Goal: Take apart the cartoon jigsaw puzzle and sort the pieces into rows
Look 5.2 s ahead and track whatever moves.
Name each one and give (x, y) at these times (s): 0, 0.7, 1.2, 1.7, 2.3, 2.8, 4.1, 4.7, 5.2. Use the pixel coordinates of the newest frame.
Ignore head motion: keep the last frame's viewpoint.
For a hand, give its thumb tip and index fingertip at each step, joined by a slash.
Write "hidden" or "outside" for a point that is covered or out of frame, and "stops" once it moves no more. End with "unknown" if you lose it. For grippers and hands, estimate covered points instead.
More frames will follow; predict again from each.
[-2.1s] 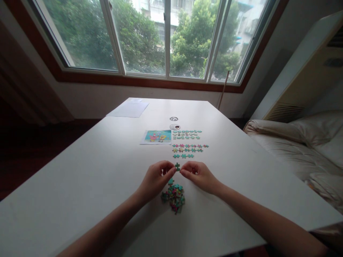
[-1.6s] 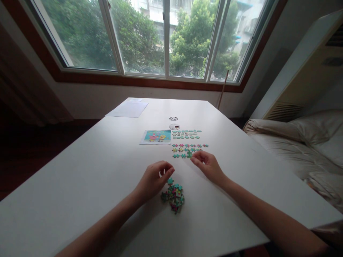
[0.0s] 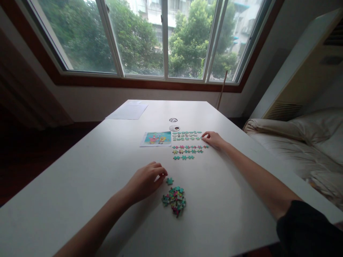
teal puzzle piece: (170, 181) (171, 181) (172, 176) (178, 175) (197, 149) (201, 140) (207, 138) stops
teal two-tab puzzle piece: hidden hidden hidden hidden hidden hidden hidden (180, 184) (181, 176)
left hand: (163, 177)/(167, 178) (169, 183)/(172, 182) (169, 178)/(171, 177) (178, 177)/(177, 175) (170, 176)/(172, 177) (169, 175)/(171, 177) (167, 174)/(169, 175) (170, 175)/(171, 176) (179, 175)/(178, 183)
right hand: (203, 139)/(202, 138) (192, 166)/(189, 167) (183, 179)/(181, 180) (181, 177)/(182, 179) (201, 149)/(200, 151) (205, 140)/(204, 142) (190, 168)/(187, 167) (183, 185)/(181, 184) (188, 179)/(182, 175)

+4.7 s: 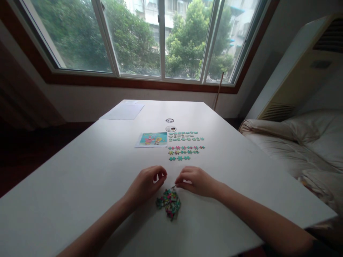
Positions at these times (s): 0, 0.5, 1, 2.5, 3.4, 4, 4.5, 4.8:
teal two-tab puzzle piece: (174, 186) (174, 178) (174, 175) (194, 159) stops
olive yellow puzzle piece: hidden hidden hidden hidden hidden (176, 185) (174, 178) (174, 178)
left hand: (165, 176)/(166, 178) (173, 177)/(173, 185) (171, 176)/(170, 182) (165, 169)/(162, 176) (167, 172)/(163, 177) (173, 185)/(171, 189) (171, 180)/(170, 185) (171, 179)/(170, 183)
right hand: (178, 187)/(176, 185) (182, 180)/(177, 177) (179, 174)/(180, 176) (197, 159)/(196, 157) (179, 195)/(178, 187) (178, 186)/(178, 185) (179, 176)/(177, 178) (178, 179)/(178, 181)

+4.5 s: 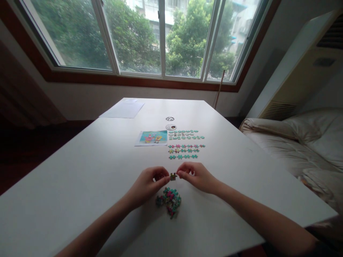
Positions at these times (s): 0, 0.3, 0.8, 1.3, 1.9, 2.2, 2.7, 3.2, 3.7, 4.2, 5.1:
olive yellow puzzle piece: (173, 176) (173, 176) (194, 148) (196, 146) (198, 132) (196, 134) stops
magenta puzzle piece: (169, 194) (169, 194) (169, 194) (169, 194) (169, 194) (169, 194) (169, 194) (169, 194) (174, 191) (172, 184) (172, 175)
right hand: (178, 174)/(177, 176) (178, 177)/(178, 179) (199, 149)/(198, 152) (200, 147)/(199, 150) (200, 132)/(200, 134) (198, 134)/(199, 136) (197, 132)/(199, 134) (175, 202)/(173, 190) (176, 195)/(174, 190) (176, 186)/(176, 183) (177, 173)/(177, 175)

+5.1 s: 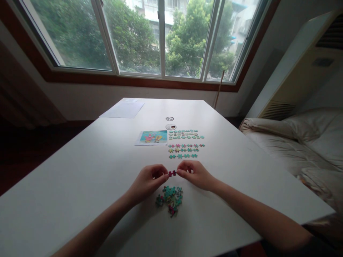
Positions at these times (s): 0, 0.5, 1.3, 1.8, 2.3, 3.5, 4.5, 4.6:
magenta puzzle piece: (172, 173) (186, 153) (209, 146) stops
gray-blue puzzle piece: hidden hidden hidden hidden hidden (179, 189) (176, 181) (175, 179)
left hand: (170, 175)/(167, 180) (167, 171)/(165, 176) (166, 170)/(164, 174) (166, 169)/(164, 174) (166, 169)/(164, 174) (165, 170)/(163, 174) (174, 183)/(172, 188) (173, 180)/(171, 184)
right hand: (177, 172)/(178, 174) (190, 152)/(191, 156) (212, 144)/(213, 147) (211, 145)/(210, 145) (210, 144)/(210, 145) (181, 196)/(177, 189) (177, 182)/(179, 179) (178, 176)/(178, 176)

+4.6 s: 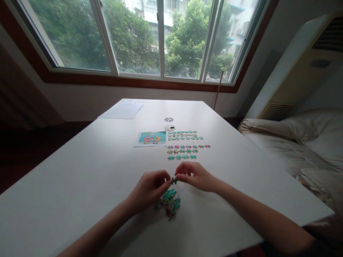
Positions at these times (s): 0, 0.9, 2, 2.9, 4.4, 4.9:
gray-blue puzzle piece: (174, 181) (176, 170) (201, 147) (200, 150) stops
green edge puzzle piece: hidden hidden hidden hidden (174, 185) (170, 174)
left hand: (171, 182)/(169, 187) (169, 177)/(168, 181) (165, 174)/(163, 178) (165, 174)/(163, 177) (171, 185)/(171, 187) (168, 175)/(167, 179)
right hand: (176, 178)/(177, 178) (181, 168)/(182, 170) (204, 147)/(204, 149) (202, 152)/(201, 152) (178, 186)/(177, 185) (177, 177)/(176, 178)

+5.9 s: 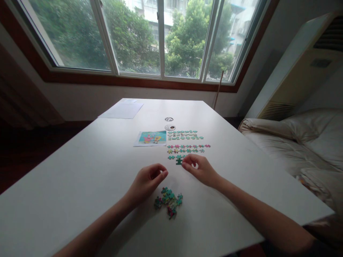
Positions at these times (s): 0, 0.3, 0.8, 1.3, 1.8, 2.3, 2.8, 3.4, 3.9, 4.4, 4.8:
green edge puzzle piece: (179, 161) (186, 154) (186, 155) (200, 132) stops
dark teal puzzle piece: (180, 197) (180, 197) (180, 197) (180, 197) (180, 197) (180, 197) (179, 197) (176, 179) (174, 179) (177, 167) (189, 151)
left hand: (168, 172)/(167, 176) (164, 170)/(163, 175) (165, 170)/(162, 175) (163, 169)/(161, 174) (162, 168)/(160, 173) (162, 168)/(160, 173) (162, 168)/(161, 173) (173, 186)/(171, 191) (171, 181)/(169, 184) (169, 175)/(167, 180) (167, 174)/(165, 179)
right hand: (183, 165)/(184, 166) (191, 156)/(191, 158) (189, 158)/(190, 160) (202, 133)/(202, 136) (201, 133)/(201, 132) (199, 129)/(198, 129) (182, 205)/(176, 194) (178, 184)/(182, 179) (177, 183)/(180, 179) (182, 167)/(184, 168) (193, 152)/(194, 154)

